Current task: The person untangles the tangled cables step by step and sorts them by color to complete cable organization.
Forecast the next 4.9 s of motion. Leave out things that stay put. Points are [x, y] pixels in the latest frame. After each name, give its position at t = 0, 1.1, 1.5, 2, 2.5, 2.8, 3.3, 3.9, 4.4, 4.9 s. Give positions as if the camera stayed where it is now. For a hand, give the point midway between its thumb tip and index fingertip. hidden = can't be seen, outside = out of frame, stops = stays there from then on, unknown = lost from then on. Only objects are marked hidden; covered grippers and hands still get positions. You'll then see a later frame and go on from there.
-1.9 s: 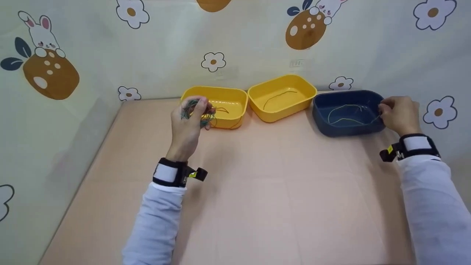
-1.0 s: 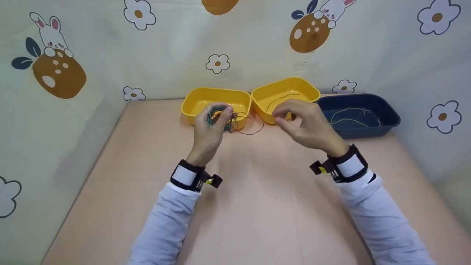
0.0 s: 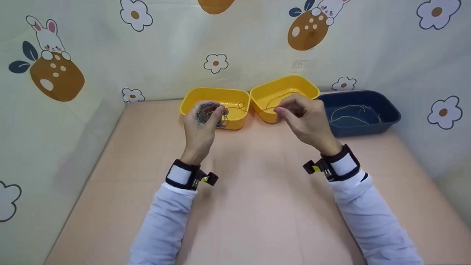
tangled bundle of colored cables: [210, 115] [198, 111] [197, 110] [197, 110] [200, 111] [204, 113] [212, 116] [228, 121] stops
thin red cable: [252, 111] [258, 100] [292, 99] [301, 80] [297, 78] [285, 89] [270, 102] [279, 98] stops
left hand: [219, 109] [208, 105] [205, 104] [206, 105] [209, 106] [213, 107] [221, 110] [233, 111] stops
right hand: [273, 112] [303, 100] [312, 97] [322, 84] [313, 78] [296, 95] [272, 106] [246, 127] [244, 132] [251, 126]

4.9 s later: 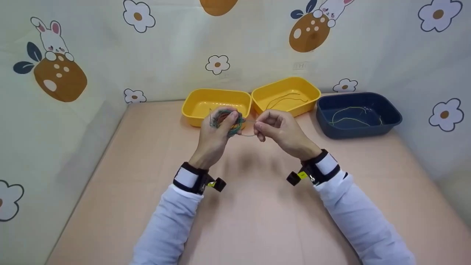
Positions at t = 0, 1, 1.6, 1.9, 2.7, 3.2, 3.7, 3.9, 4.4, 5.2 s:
tangled bundle of colored cables: [228, 122] [214, 120] [199, 120] [195, 118] [175, 111] [176, 111] [183, 111] [185, 112] [205, 116] [235, 127]
thin green cable: [249, 134] [250, 116] [248, 111] [248, 110] [258, 91] [229, 105] [220, 115] [220, 117] [236, 116] [236, 116]
left hand: [235, 115] [225, 117] [212, 120] [208, 120] [185, 106] [187, 105] [194, 107] [197, 108] [215, 113] [246, 125]
right hand: [252, 128] [266, 124] [281, 108] [283, 105] [285, 105] [254, 107] [232, 112] [231, 110] [250, 110] [249, 130]

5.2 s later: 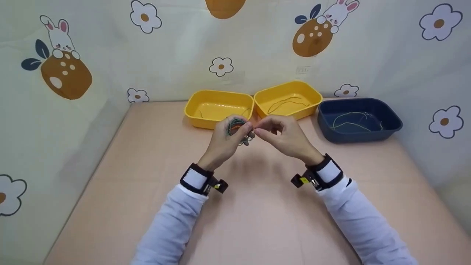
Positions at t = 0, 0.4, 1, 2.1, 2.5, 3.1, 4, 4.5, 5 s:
tangled bundle of colored cables: [238, 129] [238, 129] [236, 128] [212, 117] [199, 115] [197, 114] [176, 112] [179, 112] [185, 112]
thin green cable: hidden hidden [254, 133] [256, 116] [251, 114] [254, 104] [248, 108] [222, 110] [222, 107]
left hand: [249, 127] [248, 126] [247, 125] [222, 110] [208, 105] [203, 104] [180, 99] [183, 99] [191, 101]
right hand: [252, 132] [252, 136] [255, 132] [284, 106] [288, 107] [296, 101] [291, 104] [253, 103] [234, 111]

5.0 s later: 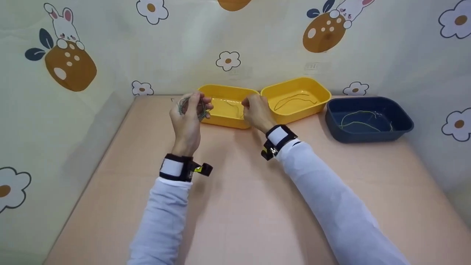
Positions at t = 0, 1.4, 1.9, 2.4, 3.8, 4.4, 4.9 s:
tangled bundle of colored cables: [191, 107] [238, 135] [224, 122] [204, 114] [196, 112] [183, 108] [189, 109]
thin green cable: hidden [257, 119] [263, 110] [261, 108] [260, 102] [277, 90] [234, 102]
left hand: [198, 96] [251, 137] [238, 125] [219, 112] [208, 108] [188, 97] [192, 97]
right hand: [241, 107] [263, 119] [287, 111] [298, 109] [307, 101] [295, 96] [250, 101]

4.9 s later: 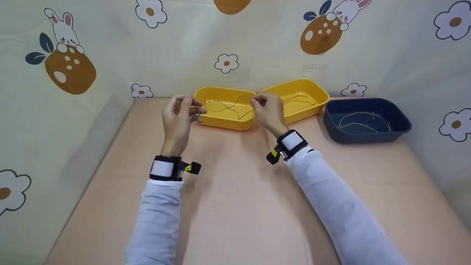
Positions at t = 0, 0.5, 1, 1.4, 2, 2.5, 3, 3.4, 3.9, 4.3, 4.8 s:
tangled bundle of colored cables: [188, 111] [194, 113] [220, 119] [233, 126] [227, 126] hidden hidden hidden hidden hidden hidden
thin green cable: hidden hidden hidden hidden [253, 124] [264, 115] [272, 111] [274, 107] [260, 110] [253, 87] [287, 71]
thin red cable: hidden hidden hidden hidden hidden [242, 130] [238, 128] [231, 123] [207, 109] [202, 109] [194, 103]
left hand: [190, 100] [201, 102] [227, 111] [238, 116] [234, 121] [239, 127] [235, 125] [229, 121] [203, 108] [199, 107] [187, 100]
right hand: [248, 103] [240, 111] [242, 120] [243, 134] [258, 123] [286, 102] [304, 93] [317, 90] [302, 110] [320, 94] [301, 101]

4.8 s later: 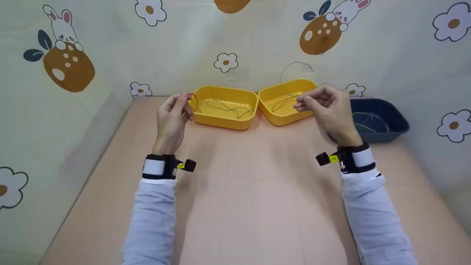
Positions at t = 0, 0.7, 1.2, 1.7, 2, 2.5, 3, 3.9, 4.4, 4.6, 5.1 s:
thin green cable: [286, 69] [226, 109] stops
thin red cable: [193, 102] [195, 101] [202, 100] [227, 108] [245, 116] [253, 126] [253, 129] [255, 112] [258, 106] [258, 103] [283, 97]
left hand: [186, 98] [188, 98] [195, 100] [220, 107] [238, 115] [247, 124] [243, 124] [216, 105] [216, 105] [208, 102] [204, 102]
right hand: [299, 101] [245, 111] [247, 109] [249, 108] [252, 117] [255, 122] [258, 128] [282, 111] [299, 107] [303, 103] [312, 96]

